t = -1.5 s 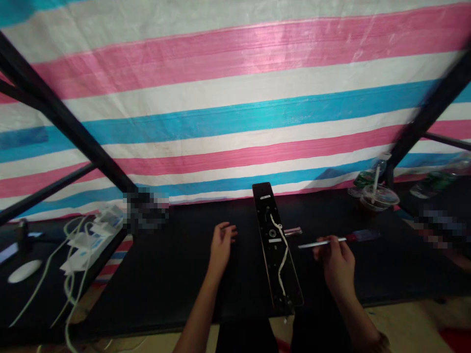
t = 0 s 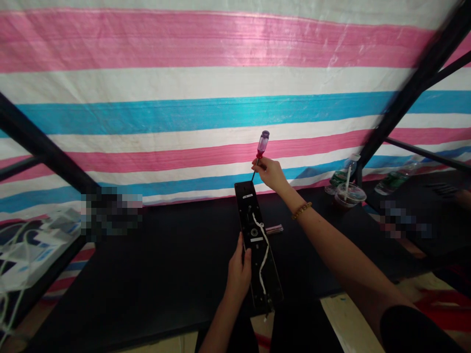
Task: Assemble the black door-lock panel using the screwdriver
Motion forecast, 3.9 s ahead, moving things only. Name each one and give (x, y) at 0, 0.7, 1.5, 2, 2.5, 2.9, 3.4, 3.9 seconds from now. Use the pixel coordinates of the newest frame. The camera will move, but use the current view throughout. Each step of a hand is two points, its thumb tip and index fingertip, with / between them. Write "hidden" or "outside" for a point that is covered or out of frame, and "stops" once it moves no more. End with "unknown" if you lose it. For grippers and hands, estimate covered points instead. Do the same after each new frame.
screwdriver with purple and red handle: (259, 157) (254, 157) (255, 156) (260, 156) (257, 156) (254, 155) (256, 155) (269, 159)

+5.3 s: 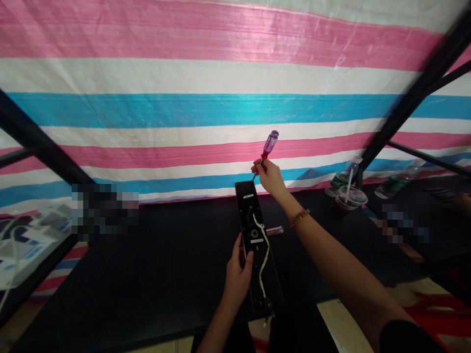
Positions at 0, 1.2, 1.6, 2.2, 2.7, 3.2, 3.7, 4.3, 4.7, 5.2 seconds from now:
screwdriver with purple and red handle: (264, 156) (254, 161) (263, 160) (262, 161) (255, 162) (252, 161) (254, 160) (264, 157) (273, 207) (320, 238)
left hand: (251, 251)/(242, 234) (251, 251)/(241, 234) (251, 251)/(242, 234) (251, 251)/(242, 235) (251, 251)/(242, 234) (251, 251)/(242, 234) (251, 251)/(242, 234) (252, 251)/(242, 235) (235, 250)/(234, 237) (219, 259)/(224, 253)
right hand: (256, 164)/(255, 166) (250, 168)/(250, 169) (254, 165)/(254, 169) (253, 167)/(252, 171) (249, 168)/(248, 174) (247, 168)/(250, 168) (250, 167)/(249, 169) (257, 161)/(255, 161) (271, 209)/(270, 209) (313, 235)/(312, 237)

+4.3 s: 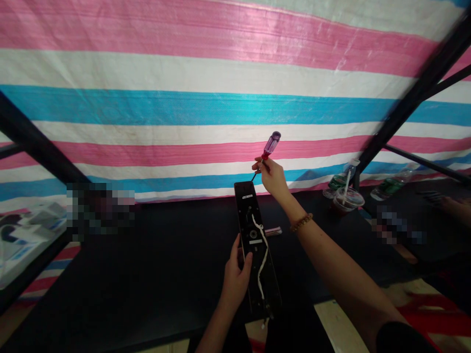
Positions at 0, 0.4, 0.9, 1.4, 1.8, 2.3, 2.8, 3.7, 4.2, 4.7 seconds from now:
screwdriver with purple and red handle: (265, 157) (274, 207) (318, 239) (314, 251) (313, 251) (311, 251) (299, 243) (294, 255) stops
black lock back cover plate: (257, 246) (257, 246) (257, 246) (257, 246) (257, 246) (257, 246) (257, 246) (256, 245) (349, 252) (370, 266)
left hand: (250, 252)/(240, 235) (234, 251)/(232, 237) (217, 260)/(221, 254) (226, 240)/(230, 235) (211, 247)/(215, 241) (219, 249)/(222, 236) (231, 269)/(230, 254) (244, 268)/(244, 250) (249, 271)/(242, 250) (248, 266)/(242, 248)
right hand: (257, 161)/(254, 161) (271, 209)/(269, 209) (311, 236)/(309, 237) (309, 246)/(308, 250) (308, 246)/(305, 249) (305, 245)/(303, 252) (294, 242)/(295, 249) (252, 210)/(245, 211) (355, 246)/(342, 245) (351, 223)/(341, 221)

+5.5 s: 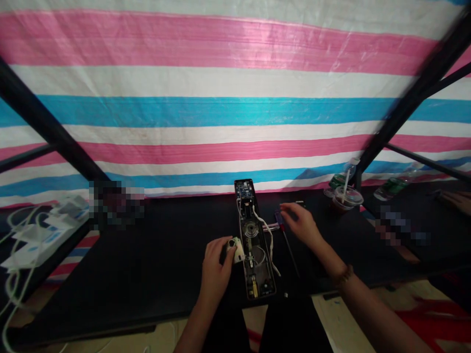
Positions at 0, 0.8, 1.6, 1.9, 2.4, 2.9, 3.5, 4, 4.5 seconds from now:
small metal bracket plate: (235, 249) (228, 268) stops
thick white connector cable: (270, 237) (270, 237) (272, 245) (272, 248) (268, 235) (263, 223) (278, 232) stops
thin white lock wire: (240, 219) (241, 225) (236, 230) stops
left hand: (234, 248)/(234, 240) (239, 199)/(240, 202) (250, 256)/(238, 236) (256, 264)/(249, 242) (257, 264)/(250, 245) (258, 262)/(251, 244) (257, 260)/(250, 246) (256, 266)/(251, 249) (255, 268)/(251, 250)
right hand: (282, 215)/(279, 208) (290, 237)/(288, 234) (241, 207)/(238, 207) (248, 201)/(249, 199) (253, 197)/(253, 198) (253, 197)/(249, 197) (294, 205)/(292, 199) (328, 272)/(326, 257) (323, 272)/(324, 268)

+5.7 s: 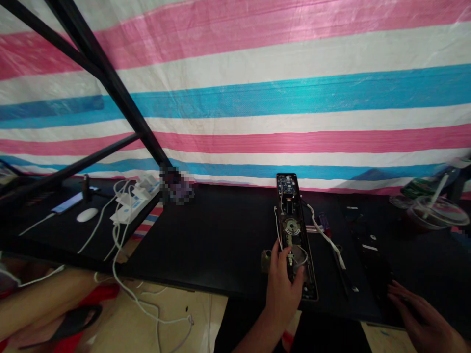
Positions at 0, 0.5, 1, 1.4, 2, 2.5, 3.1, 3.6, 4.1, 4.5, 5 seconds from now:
left hand: (296, 267)/(292, 248) (300, 275)/(303, 263) (320, 282)/(313, 282) (327, 294)/(315, 286) (322, 290)/(317, 289) (321, 293)/(317, 297) (320, 291)/(317, 296) (319, 291)/(316, 295) (320, 291)/(317, 296) (319, 293)/(315, 297) (319, 293)/(314, 301)
right hand: (391, 303)/(388, 292) (341, 288)/(334, 269) (316, 275)/(297, 249) (322, 283)/(294, 262) (320, 280)/(294, 278) (319, 281)/(296, 282) (318, 284)/(294, 286) (320, 285)/(296, 290) (319, 283)/(296, 292) (317, 283)/(296, 294) (315, 288)/(296, 299)

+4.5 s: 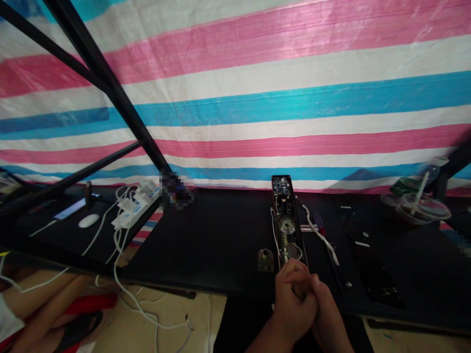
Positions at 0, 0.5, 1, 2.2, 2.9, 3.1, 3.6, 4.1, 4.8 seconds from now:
thin white lock wire: (273, 227) (273, 227) (273, 227) (273, 227) (273, 227) (271, 213) (276, 216) (277, 218) (280, 211)
left hand: (311, 286)/(308, 290) (311, 285)/(306, 293) (308, 291)/(300, 305) (283, 248)/(283, 237) (280, 243)/(276, 233) (281, 245)/(278, 234) (283, 250)/(284, 237) stops
right hand: (309, 276)/(290, 289) (307, 280)/(290, 293) (301, 288)/(284, 302) (307, 246)/(302, 238) (305, 242)/(299, 238) (294, 225)/(286, 220) (274, 200)/(265, 193) (278, 212)/(267, 209) (280, 189)/(278, 190)

